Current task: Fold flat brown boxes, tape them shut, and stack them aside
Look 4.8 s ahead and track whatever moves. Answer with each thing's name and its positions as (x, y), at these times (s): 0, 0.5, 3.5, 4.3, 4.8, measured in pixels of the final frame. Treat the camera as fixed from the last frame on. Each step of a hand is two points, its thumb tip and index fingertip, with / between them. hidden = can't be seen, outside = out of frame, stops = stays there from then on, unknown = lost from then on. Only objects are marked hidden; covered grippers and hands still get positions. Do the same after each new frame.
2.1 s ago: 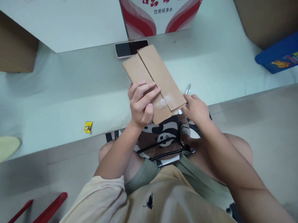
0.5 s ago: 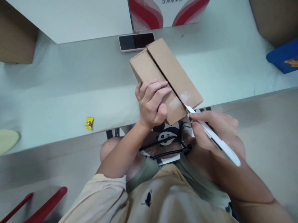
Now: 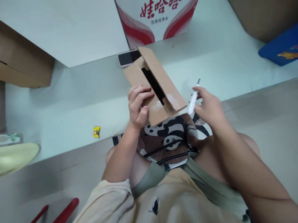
brown cardboard box: (156, 87) (146, 81) (161, 84) (257, 23) outside
white utility knife: (193, 99) (178, 99) stops
left hand: (148, 108)/(154, 96) (121, 95)/(129, 91) (124, 86)/(129, 85) (112, 85)/(119, 88) (115, 82)/(121, 89)
right hand: (190, 103)/(190, 89) (174, 107)/(171, 99) (222, 85)/(197, 94) (257, 63)/(272, 77) unknown

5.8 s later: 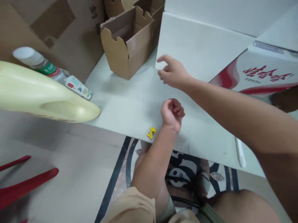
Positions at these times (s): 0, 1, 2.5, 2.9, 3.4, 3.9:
brown cardboard box: (151, 17) (278, 90) (260, 143) (240, 140) (237, 123) (268, 124)
left hand: (172, 100)/(175, 106) (172, 97)/(174, 105) (246, 120)/(233, 112) (231, 114)/(220, 110) unknown
right hand: (159, 74)/(156, 63) outside/(279, 128) (252, 169)/(245, 154) (280, 171)/(254, 144) (272, 161)/(254, 138) (287, 165)/(273, 139)

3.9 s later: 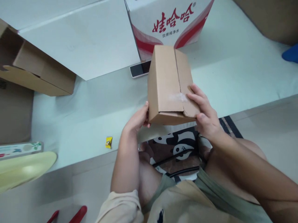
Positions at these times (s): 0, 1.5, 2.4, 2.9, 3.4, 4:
brown cardboard box: (171, 85) (170, 93) (173, 91) (169, 93) (156, 92) (166, 91)
white utility knife: hidden (235, 126) (215, 136) (242, 112) (201, 98) (204, 92)
left hand: (150, 102)/(153, 111) (163, 108)/(165, 91) (164, 108)/(165, 92) (157, 110)/(159, 93) (139, 103)/(138, 97) (133, 104)/(138, 101)
right hand: (195, 117)/(184, 97) (221, 128)/(215, 124) (205, 131)/(192, 128) (228, 116)/(224, 103) (191, 112)/(198, 92) (186, 118)/(187, 95)

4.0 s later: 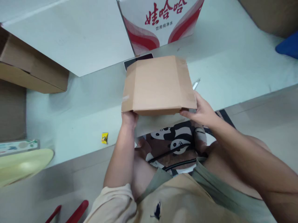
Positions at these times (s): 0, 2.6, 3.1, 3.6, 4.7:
brown cardboard box: (158, 85) hidden (182, 82) hidden outside

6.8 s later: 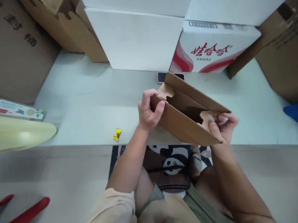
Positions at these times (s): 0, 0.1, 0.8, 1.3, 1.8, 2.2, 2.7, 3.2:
brown cardboard box: (189, 111) (185, 111) (162, 107) (184, 98) (186, 102) (171, 110) (170, 109) (179, 111)
left hand: (162, 102)/(159, 94) (166, 100)/(158, 87) (145, 89)/(146, 85) (170, 95)/(178, 113) (175, 105)/(168, 112) (172, 112)/(178, 100) (176, 112)/(182, 100) (187, 117)/(186, 103)

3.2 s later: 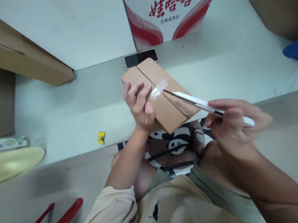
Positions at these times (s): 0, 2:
brown cardboard box: (161, 96) (159, 90)
left hand: (149, 105)/(151, 87) (113, 94)/(127, 91)

